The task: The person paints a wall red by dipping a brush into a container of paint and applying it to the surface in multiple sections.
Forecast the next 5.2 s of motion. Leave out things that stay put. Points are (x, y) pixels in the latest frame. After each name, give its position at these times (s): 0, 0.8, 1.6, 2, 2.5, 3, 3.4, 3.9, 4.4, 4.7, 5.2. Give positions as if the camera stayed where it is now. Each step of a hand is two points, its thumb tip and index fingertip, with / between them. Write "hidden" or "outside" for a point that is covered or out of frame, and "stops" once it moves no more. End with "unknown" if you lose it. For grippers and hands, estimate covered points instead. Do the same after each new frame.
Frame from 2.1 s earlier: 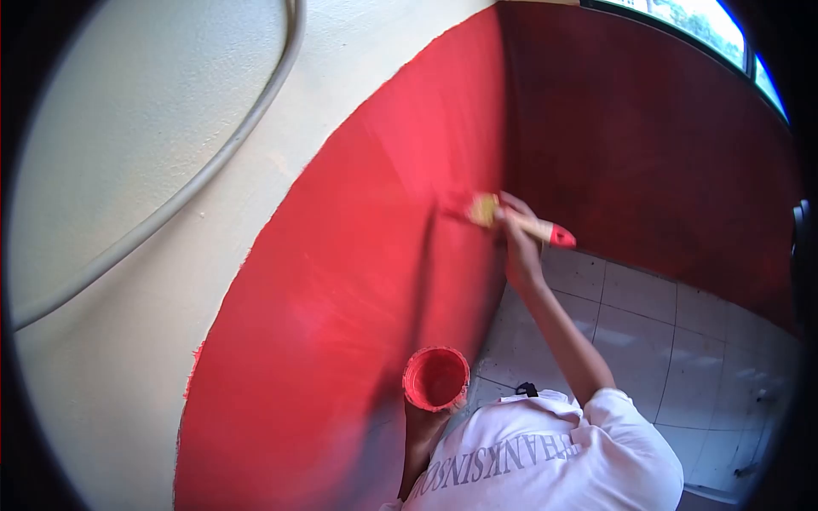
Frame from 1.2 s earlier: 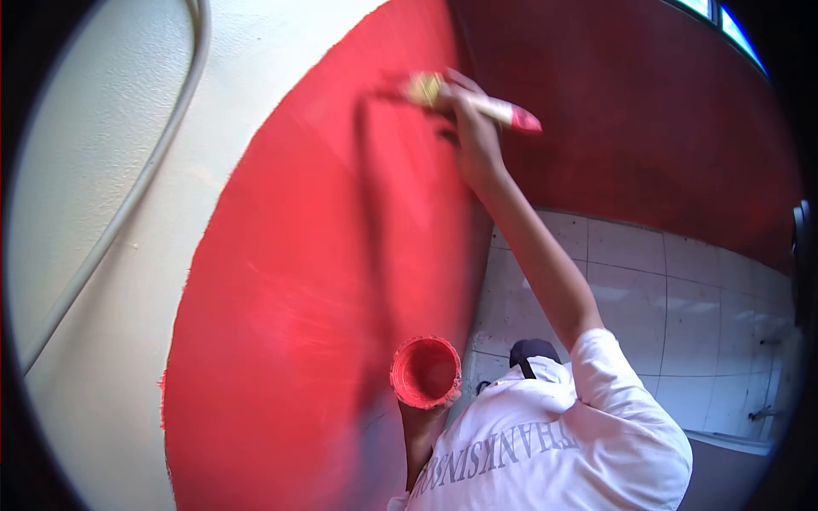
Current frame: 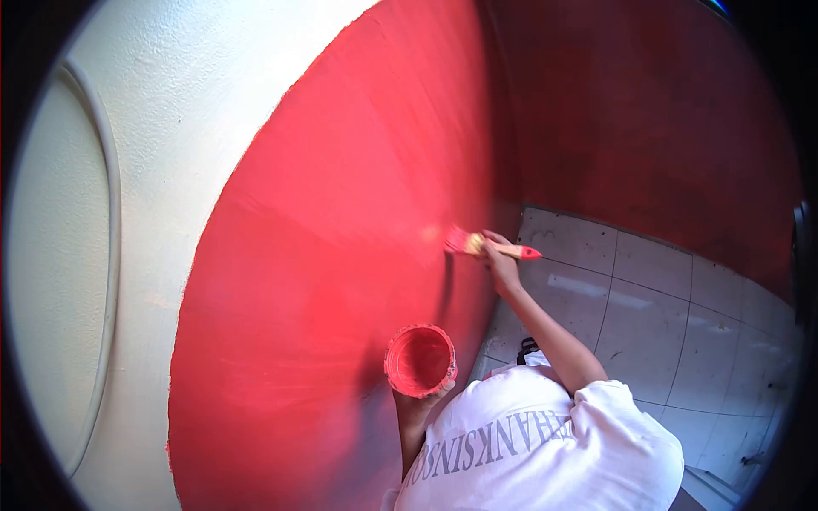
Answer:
wooden paintbrush with red tip: (491, 247) (501, 304) (507, 235) (397, 170) (383, 172) (367, 182) (381, 224) (392, 183) (358, 172) (355, 161) (359, 179)
small red paint container: (421, 362) (413, 360) (442, 387) (429, 375) (431, 372) (432, 370) (432, 371) (427, 370) stops
left hand: (456, 378)/(419, 337) (451, 379)/(415, 338) (476, 407)/(438, 361) (464, 399)/(430, 354) (462, 394)/(431, 351) (460, 390)/(426, 348) (460, 397)/(429, 348) (458, 393)/(421, 349) (458, 391)/(430, 350) (458, 397)/(428, 351) (453, 397)/(423, 350)
right hand: (483, 242)/(483, 232) (491, 303)/(493, 294) (493, 245)/(493, 222) (400, 178)/(376, 171) (384, 180)/(358, 181) (380, 192)/(339, 189) (400, 233)/(354, 229) (391, 195)/(360, 182) (365, 176)/(330, 174) (355, 163)/(324, 160) (365, 184)/(336, 180)

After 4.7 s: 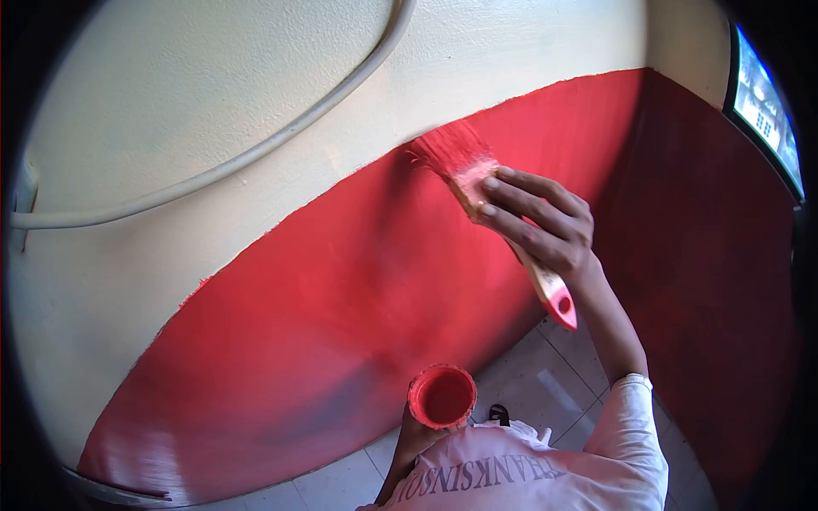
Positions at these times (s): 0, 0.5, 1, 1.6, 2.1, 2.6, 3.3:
wooden paintbrush with red tip: (497, 217) (479, 226) (503, 240) (476, 225) (510, 313) (479, 293) (497, 248)
right hand: (490, 215)/(478, 206) (477, 229)/(463, 219) (499, 240)/(486, 230) (473, 227)/(457, 215) (507, 315)/(490, 304) (485, 295)/(463, 287) (497, 249)/(479, 237)

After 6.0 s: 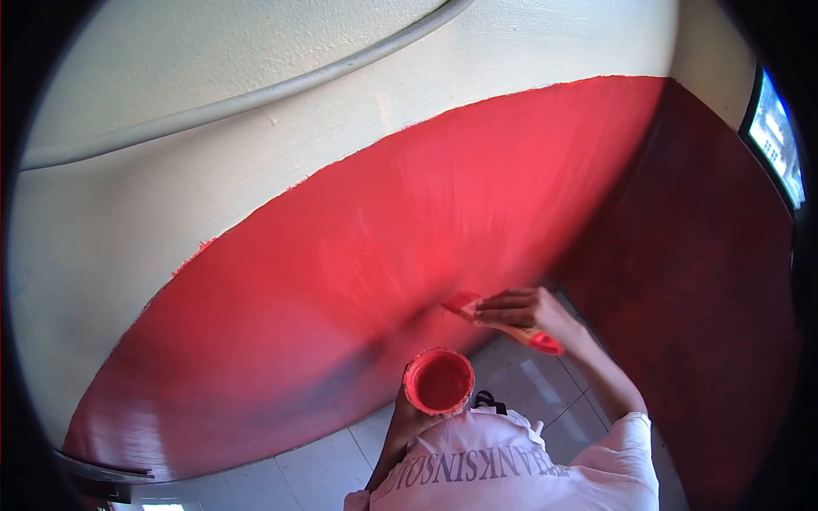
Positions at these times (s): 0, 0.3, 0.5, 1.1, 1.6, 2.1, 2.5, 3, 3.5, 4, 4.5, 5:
wooden paintbrush with red tip: (500, 322) (486, 233) (496, 310) (512, 209) (521, 236) (607, 145) (527, 285) (533, 259) (541, 201) (501, 259) (484, 191) (473, 302)
small red paint container: hidden (439, 382) (438, 381) (440, 384) (439, 383) (434, 384) (434, 384) (431, 386) (427, 386) (427, 394) (415, 395) (410, 401)
right hand: (493, 328)/(474, 316) (491, 244)/(471, 227) (499, 310)/(477, 300) (510, 213)/(499, 199) (520, 243)/(508, 227) (592, 145)/(592, 131) (527, 284)/(511, 274) (533, 260)/(520, 246) (541, 203)/(529, 186) (496, 263)/(484, 257) (481, 190)/(468, 188) (478, 306)/(464, 300)

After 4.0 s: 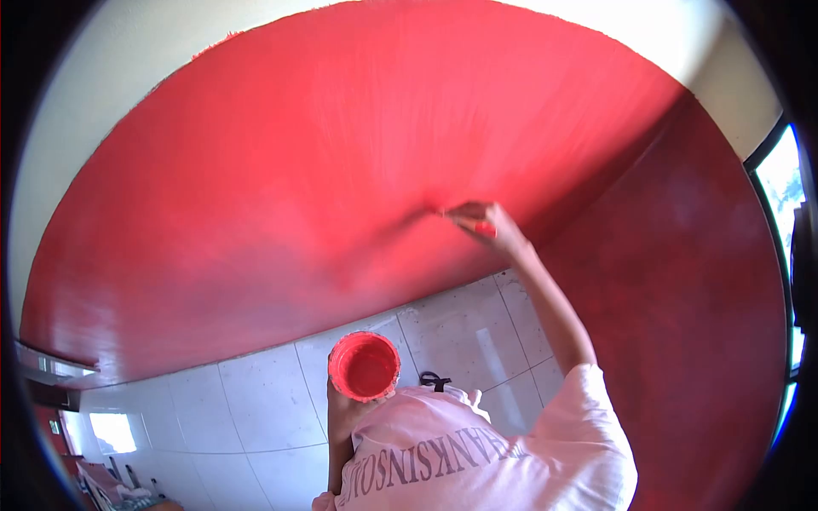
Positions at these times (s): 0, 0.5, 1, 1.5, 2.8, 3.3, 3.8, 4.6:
wooden paintbrush with red tip: (465, 221) (464, 143) (423, 254) (415, 209) (418, 224) (447, 159) (401, 217) (433, 174)
small red paint container: (364, 367) (351, 369) (345, 375) (342, 376) stops
left hand: (395, 392)/(358, 348) (389, 387)/(354, 354) (385, 395)/(345, 356) (381, 396)/(339, 359) (369, 390)/(335, 361) (377, 399)/(335, 361) stops
right hand: (459, 223)/(447, 214) (461, 140)/(446, 135) (428, 260)/(414, 250) (421, 206)/(400, 194) (422, 219)/(403, 211) (437, 154)/(425, 142) (400, 214)/(377, 199) (430, 174)/(417, 163)

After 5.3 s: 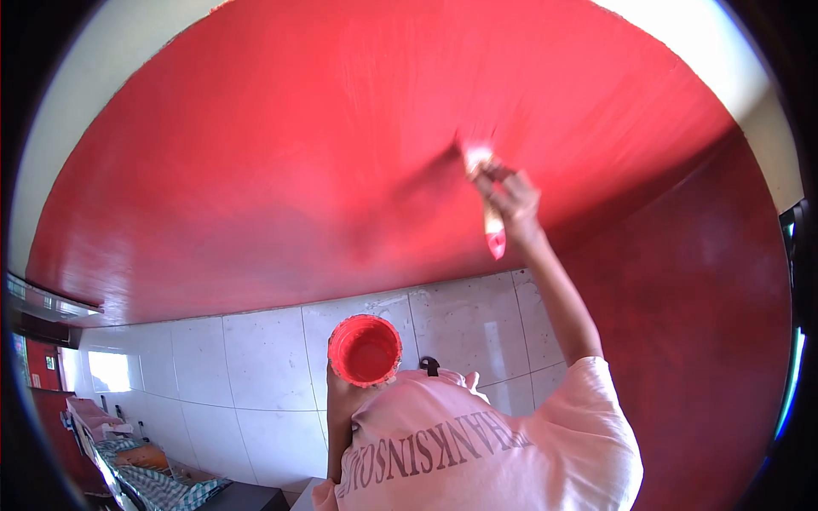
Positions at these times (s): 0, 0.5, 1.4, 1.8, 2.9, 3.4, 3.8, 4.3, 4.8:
wooden paintbrush with red tip: (484, 189) (530, 156) (482, 163) (490, 153) (531, 268) (476, 197) (446, 37) (384, 212) (507, 166)
small red paint container: (364, 351) (365, 350) (358, 355) (358, 358) hidden (332, 315) (393, 244) (399, 271) (415, 219)
right hand: (486, 186)/(471, 173) (519, 150)/(512, 131) (483, 166)/(470, 147) (487, 158)/(471, 140) (529, 261)/(528, 261) (483, 189)/(479, 180) (426, 80)/(401, 48) (390, 250)/(364, 209) (515, 149)/(502, 153)

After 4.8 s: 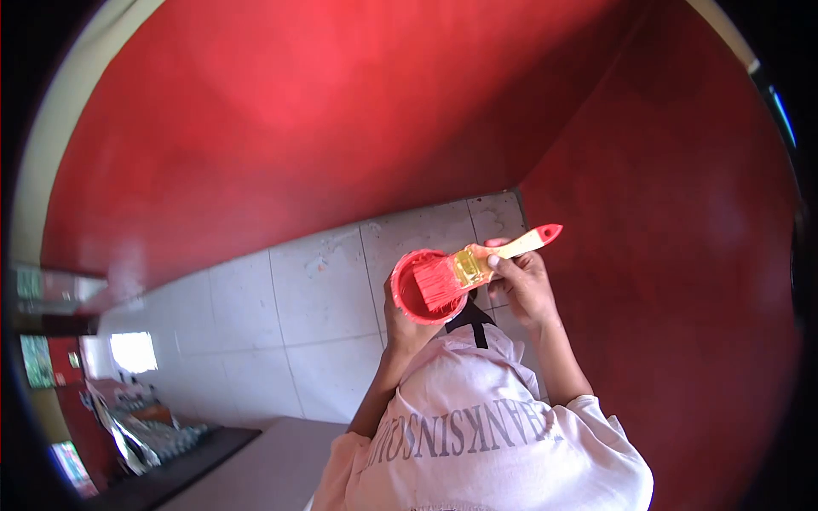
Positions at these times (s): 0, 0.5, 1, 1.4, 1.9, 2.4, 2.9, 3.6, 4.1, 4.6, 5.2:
wooden paintbrush with red tip: (483, 262) (540, 302) (502, 238) (495, 232) (488, 223) (499, 217) (503, 217) (504, 215) stops
small red paint container: (428, 287) (472, 301) (439, 230) (457, 219) (458, 213) (472, 214) (475, 214) (478, 210) (480, 211) stops
left hand: (463, 299)/(422, 262) (494, 328)/(474, 274) (451, 255)/(445, 217) (468, 241)/(464, 210) (465, 228)/(466, 208) (479, 231)/(479, 211) (482, 231)/(482, 210) (484, 227)/(485, 207) (487, 227)/(487, 207) (484, 225)/(485, 203) (488, 226)/(486, 195)
right hand: (489, 257)/(484, 245) (554, 300)/(542, 286) (506, 241)/(508, 229) (499, 236)/(501, 227) (490, 225)/(494, 217) (502, 219)/(504, 211) (506, 219)/(506, 210) (508, 217)/(509, 208) (511, 216)/(510, 207) stops

